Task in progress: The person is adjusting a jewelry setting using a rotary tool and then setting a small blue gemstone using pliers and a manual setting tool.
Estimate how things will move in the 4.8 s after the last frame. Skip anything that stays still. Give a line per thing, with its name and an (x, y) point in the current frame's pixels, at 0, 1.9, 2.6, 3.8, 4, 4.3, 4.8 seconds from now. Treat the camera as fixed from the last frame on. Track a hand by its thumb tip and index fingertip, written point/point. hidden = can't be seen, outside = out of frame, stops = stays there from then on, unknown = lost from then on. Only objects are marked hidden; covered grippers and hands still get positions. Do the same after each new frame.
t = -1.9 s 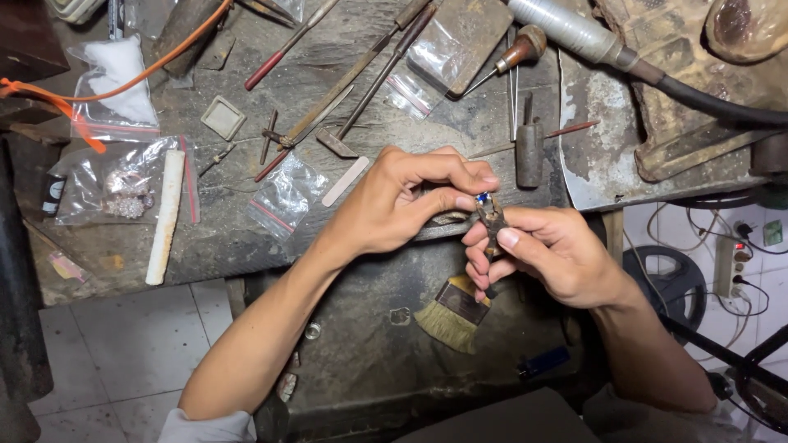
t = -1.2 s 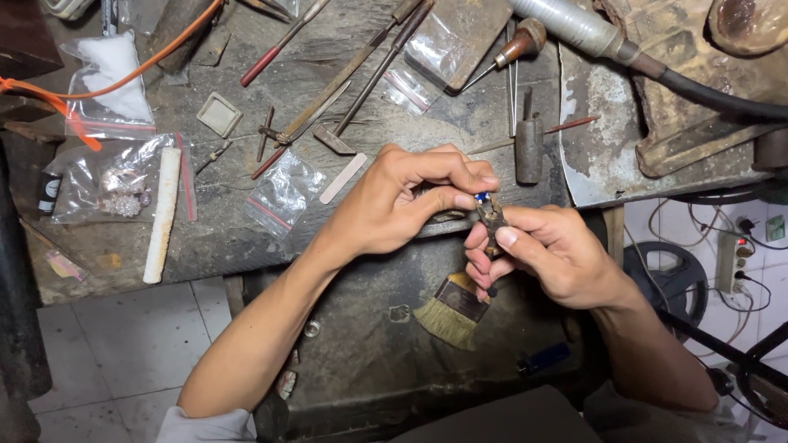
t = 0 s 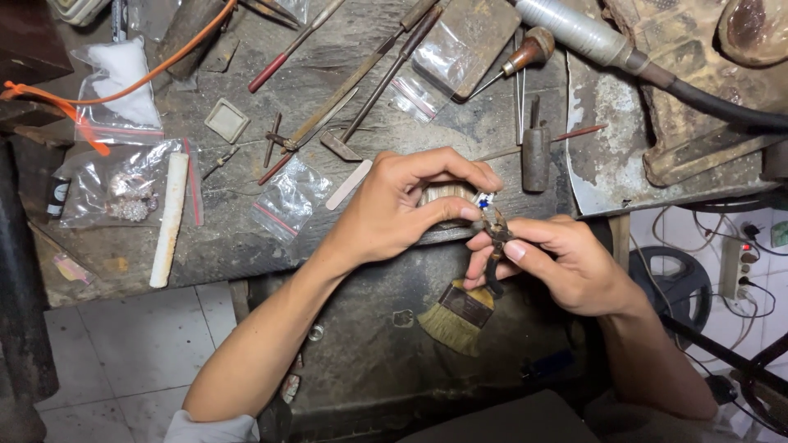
silver ring with blue gemstone: (484, 202) (381, 223) stops
dark-handled pliers: (499, 249) (601, 160) stops
jeweler's frame saw: hidden (559, 392) (559, 392) (544, 271) (554, 288) (511, 311) (488, 276)
white wax stick: (169, 220) (169, 220) (169, 220) (169, 220) (169, 220) (168, 216) (341, 307)
left hand: (485, 216)/(492, 189) (528, 389)/(546, 368) (325, 418)/(408, 334) (345, 314)/(343, 296) (204, 249)/(177, 235) (157, 262)/(148, 251) (325, 350)/(337, 326)
right hand: (506, 245)/(472, 249) (536, 300)/(476, 345) (455, 416)/(449, 307) (573, 300)/(584, 269) (593, 316)/(603, 287) (598, 347)/(579, 319) (480, 363)/(485, 337)

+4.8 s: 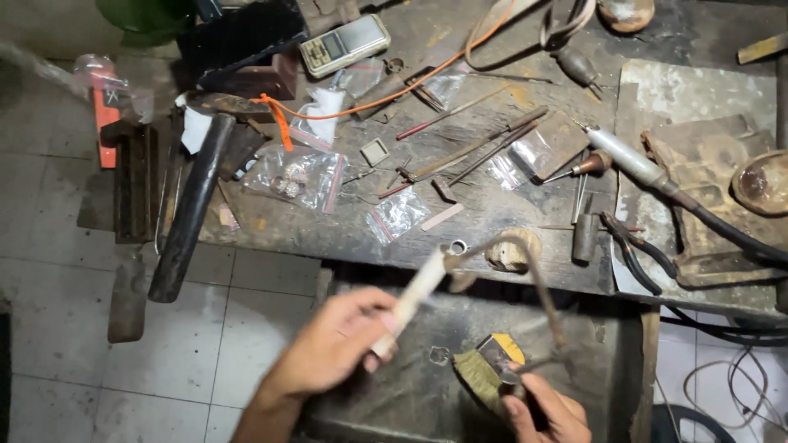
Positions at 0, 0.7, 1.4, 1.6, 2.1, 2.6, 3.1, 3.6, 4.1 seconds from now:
silver ring with blue gemstone: (458, 247) (458, 247) (458, 247) (462, 243) (509, 244) (501, 243) (519, 253) stops
jeweler's frame saw: (532, 314) (492, 327) (594, 320) (602, 319) (627, 310) (620, 300) (586, 287) (525, 258) (523, 257)
white wax stick: (410, 302) (446, 322) (341, 201) stops
left hand: (391, 328)/(402, 316) (431, 339)/(438, 344) (402, 235)/(406, 219) (474, 255)/(478, 232) (514, 252)/(508, 238) (507, 250)/(508, 233) (519, 253)/(522, 243) (523, 251)/(517, 251) (518, 247)/(526, 243)
right hand: (508, 395)/(515, 375) (498, 382)/(508, 363) (552, 373)/(588, 356) (558, 374)/(593, 359) (571, 363)/(613, 340) (566, 355)/(605, 330) (548, 371)/(576, 340) (545, 329)/(546, 304) (543, 323)/(544, 297)

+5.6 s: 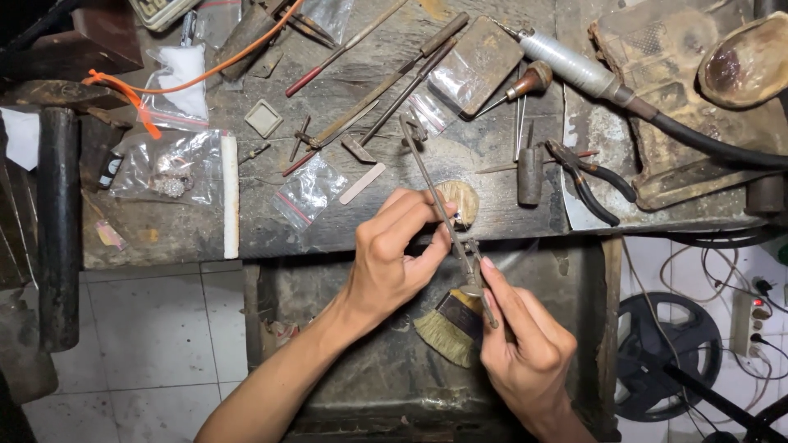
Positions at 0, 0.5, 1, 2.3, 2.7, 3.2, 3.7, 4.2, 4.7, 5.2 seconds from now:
jeweler's frame saw: (452, 225) (459, 237) (468, 257) (452, 238) (459, 255) (466, 241) (471, 248) (469, 247) (467, 236) (466, 235)
left hand: (449, 220)/(452, 213) (450, 221)/(447, 222) (450, 222)/(452, 216) (449, 222)/(454, 211) (451, 222)/(454, 212) (450, 225)/(448, 228) stops
right hand: (489, 292)/(484, 264) (495, 313)/(491, 284) (505, 328)/(498, 295) (494, 314)/(490, 283) (502, 329)/(496, 297) (500, 320)/(497, 285) (504, 325)/(501, 289) (510, 322)/(503, 287) stops

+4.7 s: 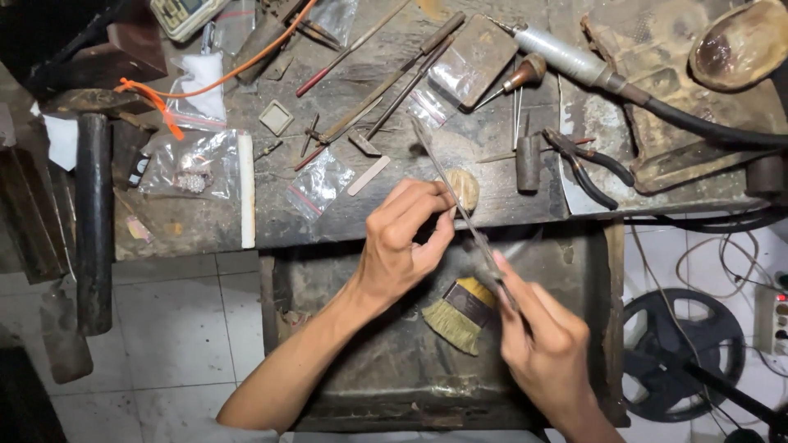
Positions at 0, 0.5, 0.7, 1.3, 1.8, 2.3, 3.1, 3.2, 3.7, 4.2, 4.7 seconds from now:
jeweler's frame saw: (468, 221) (467, 219) (476, 239) (469, 222) (465, 220) (466, 226) (456, 225) (465, 229) (464, 219) (478, 243) (463, 215)
right hand: (506, 297)/(499, 262) (508, 297)/(499, 263) (509, 305)/(504, 271) (503, 295)/(495, 263) (506, 298)/(498, 264) (505, 300)/(496, 266) (502, 289)/(497, 262) (507, 298)/(500, 268) (508, 294)/(502, 263) (518, 312)/(512, 281) (507, 291)/(499, 260)

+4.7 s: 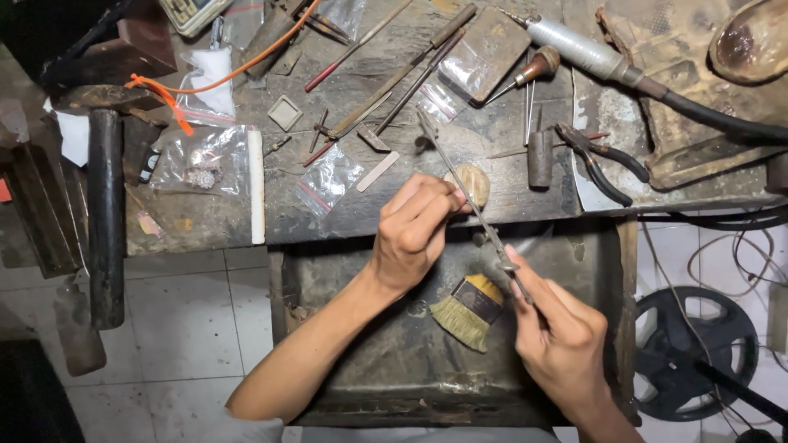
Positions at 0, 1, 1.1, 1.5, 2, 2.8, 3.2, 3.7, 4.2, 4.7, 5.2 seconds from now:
silver ring with blue gemstone: (464, 204) (458, 205) (459, 205) (466, 203) (444, 205) (441, 205) (465, 199) (456, 200) (459, 198) (468, 201) (469, 207)
jeweler's frame saw: (475, 213) (474, 226) (482, 244) (489, 232) (534, 231) (552, 218) (509, 219) (496, 214) (495, 211) (479, 218) (471, 221)
left hand: (461, 200)/(459, 207) (454, 198)/(451, 215) (459, 200)/(452, 217) (463, 206)/(457, 206) (440, 207)/(439, 202) (440, 218)/(453, 188) (475, 213)/(472, 193) (466, 206)/(461, 195) (467, 208)/(463, 190) (466, 205)/(462, 201) (466, 206)/(465, 201)
right hand: (520, 290)/(513, 259) (525, 299)/(514, 266) (530, 309)/(521, 276) (533, 306)/(530, 275) (549, 313)/(562, 291) (566, 306)/(560, 326) (541, 295)/(553, 267) (526, 284)/(535, 257) (526, 284)/(533, 259) (517, 287)/(518, 260) (510, 284)/(508, 259)

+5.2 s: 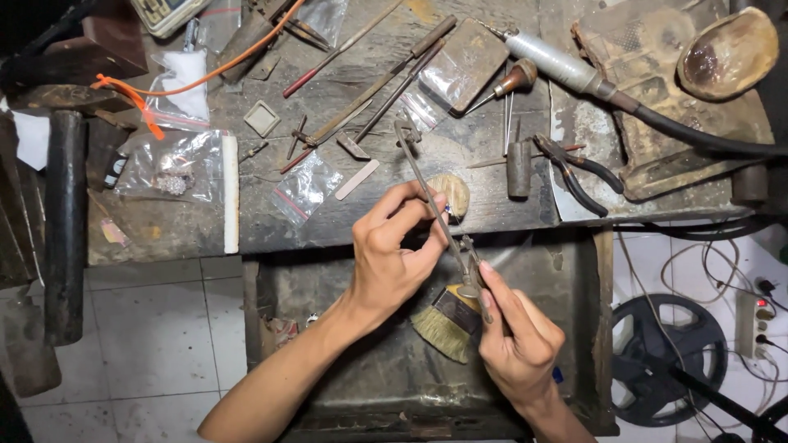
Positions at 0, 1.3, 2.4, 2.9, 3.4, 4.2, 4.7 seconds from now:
jeweler's frame saw: (448, 230) (441, 228) (442, 232) (446, 238) (456, 256) (440, 229) (454, 257)
right hand: (487, 293)/(485, 269) (484, 296)/(481, 271) (484, 305)/(483, 280) (486, 308)/(485, 280) (495, 322)/(492, 295) (483, 298)/(482, 270) (498, 317)/(494, 293)

